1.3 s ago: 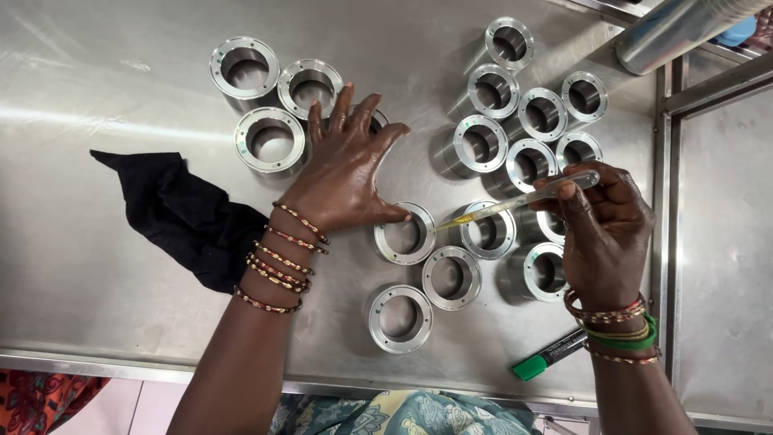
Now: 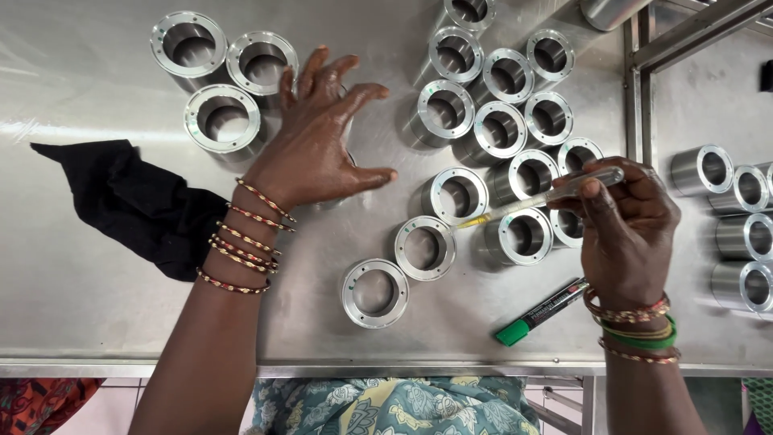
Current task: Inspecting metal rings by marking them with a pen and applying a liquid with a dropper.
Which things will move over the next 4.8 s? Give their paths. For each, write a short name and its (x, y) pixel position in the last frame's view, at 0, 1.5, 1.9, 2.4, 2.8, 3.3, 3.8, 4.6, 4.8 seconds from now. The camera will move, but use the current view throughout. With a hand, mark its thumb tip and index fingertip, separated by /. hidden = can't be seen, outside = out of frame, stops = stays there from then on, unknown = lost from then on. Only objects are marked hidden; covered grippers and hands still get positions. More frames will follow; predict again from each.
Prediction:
clear plastic dropper: (540, 199) (431, 268) (484, 255) (539, 187) (553, 163) (543, 142) (574, 173) (559, 89) (564, 63)
left hand: (389, 182)/(382, 96) (358, 106)/(324, 47) (360, 107)/(327, 54) (354, 109)/(323, 54) (347, 108)/(318, 52) (343, 109)/(316, 53) (343, 109)/(316, 53) (341, 106)/(310, 45) (339, 107)/(308, 47)
right hand: (592, 183)/(588, 173) (475, 249)/(471, 221) (534, 236)/(533, 214) (604, 172)/(598, 162) (615, 150)/(612, 135) (605, 126)/(600, 114) (635, 160)/(636, 146) (617, 70)/(618, 61) (629, 43)/(631, 34)

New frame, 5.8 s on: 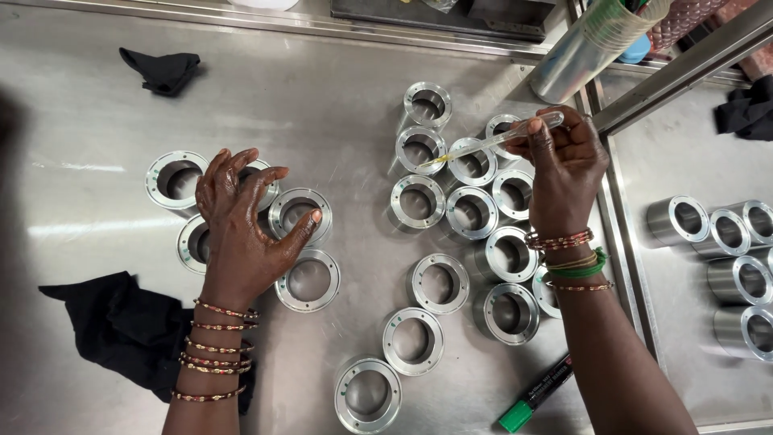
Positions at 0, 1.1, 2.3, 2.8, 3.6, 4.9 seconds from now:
clear plastic dropper: (489, 143) (506, 112) (484, 64) (511, 64) (588, 143) (587, 203)
right hand: (535, 122)/(537, 112) (552, 92)/(552, 85) (523, 37)/(526, 36) (560, 36)/(562, 33) (608, 136)/(605, 130) (645, 193)/(646, 184)

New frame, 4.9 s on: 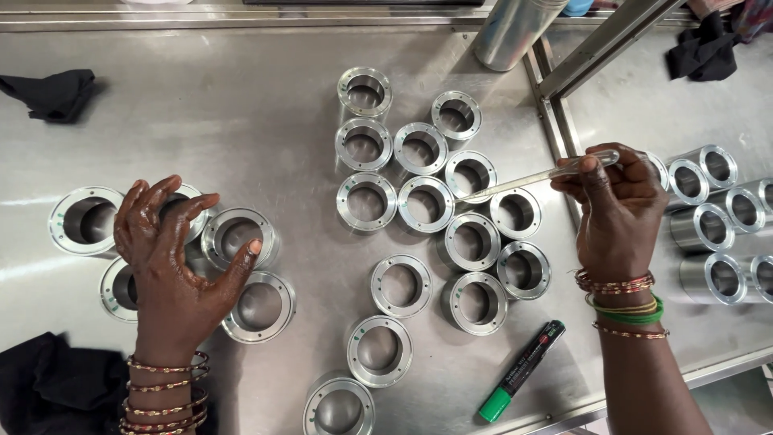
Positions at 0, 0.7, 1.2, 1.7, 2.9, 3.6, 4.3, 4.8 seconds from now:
clear plastic dropper: (537, 178) (532, 169) (565, 162) (504, 109) outside (459, 48) (455, 122) (484, 107)
steel ring: (365, 92) (365, 92) (360, 93) (294, 130) (218, 168) stops
steel ring: (364, 144) (364, 144) (358, 147) (301, 192) (251, 223) stops
steel ring: (366, 202) (366, 202) (355, 208) (299, 254) (263, 297) stops
steel ring: (425, 204) (425, 204) (415, 208) (355, 224) (312, 245) stops
steel ring: (238, 239) (238, 239) (238, 239) (223, 242) (186, 273) stops
left hand: (260, 250)/(217, 206) (400, 208)/(369, 139) (400, 209)/(391, 128) (342, 224)/(327, 168) (291, 245)/(263, 183) (298, 244)/(268, 194) (298, 246)/(272, 200) (298, 247)/(272, 202)
right hand: (592, 160)/(594, 150) (581, 153)/(588, 140) (627, 149)/(627, 145) (569, 84)/(569, 75) outside (531, 19)/(521, 23) (504, 97)/(499, 100) (534, 81)/(533, 84)

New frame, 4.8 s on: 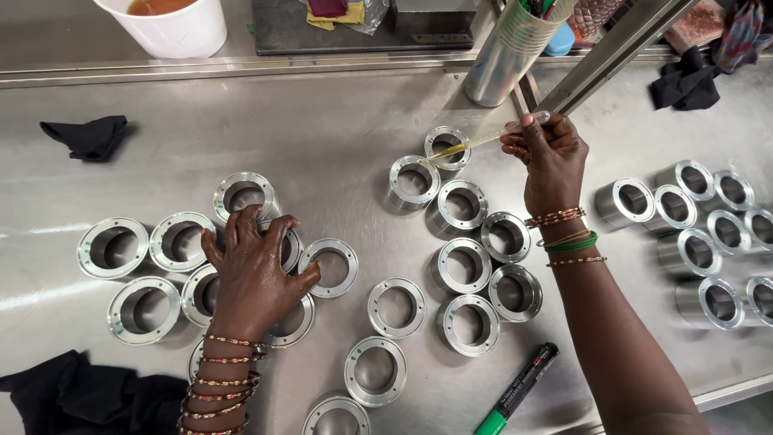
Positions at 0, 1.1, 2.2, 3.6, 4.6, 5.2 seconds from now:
clear plastic dropper: (486, 139) (500, 134) (541, 139) (543, 187) (563, 184) (521, 237)
right hand: (530, 116)/(529, 119) (547, 113)/(545, 116) (589, 120)/(588, 123) (590, 171)/(588, 170) (614, 171)/(612, 171) (572, 220)/(567, 213)

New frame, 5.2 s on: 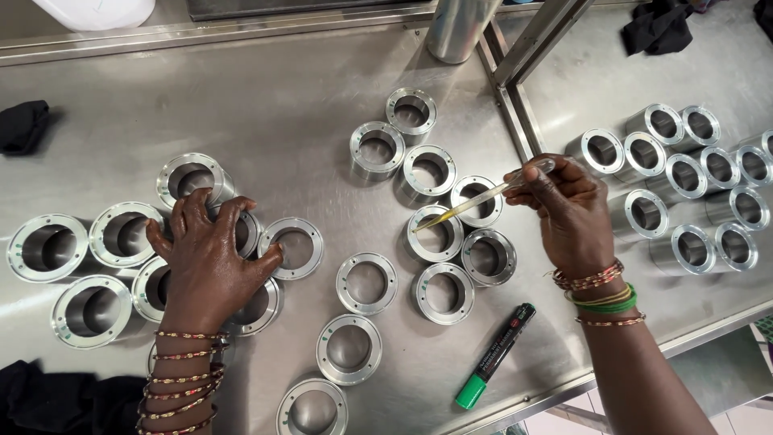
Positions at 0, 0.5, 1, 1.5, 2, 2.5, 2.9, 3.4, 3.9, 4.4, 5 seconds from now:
clear plastic dropper: (486, 196) (520, 186) (520, 218) (511, 246) (495, 257) (497, 270) (414, 263) (454, 246) (433, 310) (534, 273) (536, 242)
left hand: (279, 253)/(250, 210) (278, 251)/(248, 208) (275, 252)/(245, 209) (272, 254)/(242, 210) (266, 252)/(237, 207) stops
right hand: (536, 173)/(530, 166) (571, 164)/(567, 162) (573, 193)/(566, 187) (570, 216)/(562, 213) (550, 232)/(544, 226) (554, 243)/(546, 237) (459, 235)/(454, 227) (503, 220)/(498, 214) (476, 280)/(469, 274) (595, 251)/(590, 250) (589, 227)/(584, 220)

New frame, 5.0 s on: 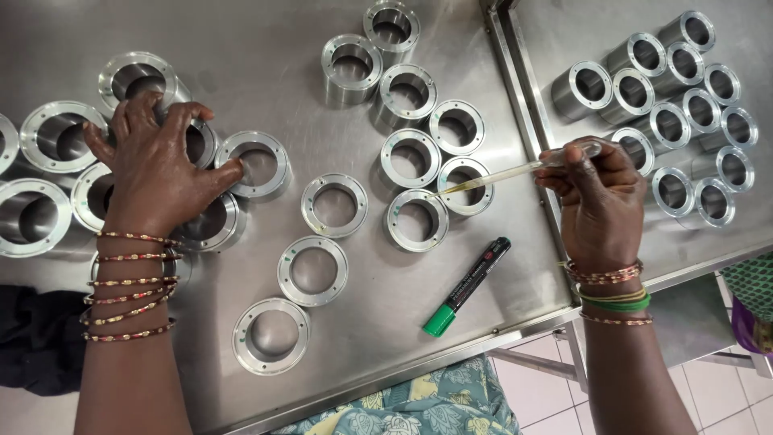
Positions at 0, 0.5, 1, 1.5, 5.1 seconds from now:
clear plastic dropper: (522, 169) (532, 161) (498, 137) (523, 126) (562, 147)
steel ring: (333, 205) (345, 213) (323, 210) (282, 243) (277, 230)
steel ring: (312, 271) (312, 271) (321, 279) (275, 314) (268, 300)
steel ring: (418, 220) (426, 227) (381, 246) (341, 280) (333, 271)
left hand: (240, 170)/(205, 121) (425, 294)/(426, 240) (378, 294)/(370, 255) (340, 329)/(324, 288) unknown
right hand: (578, 151)/(574, 146) (590, 143)/(586, 138) (554, 115)/(548, 113) (583, 106)/(577, 102) (626, 129)/(620, 125)

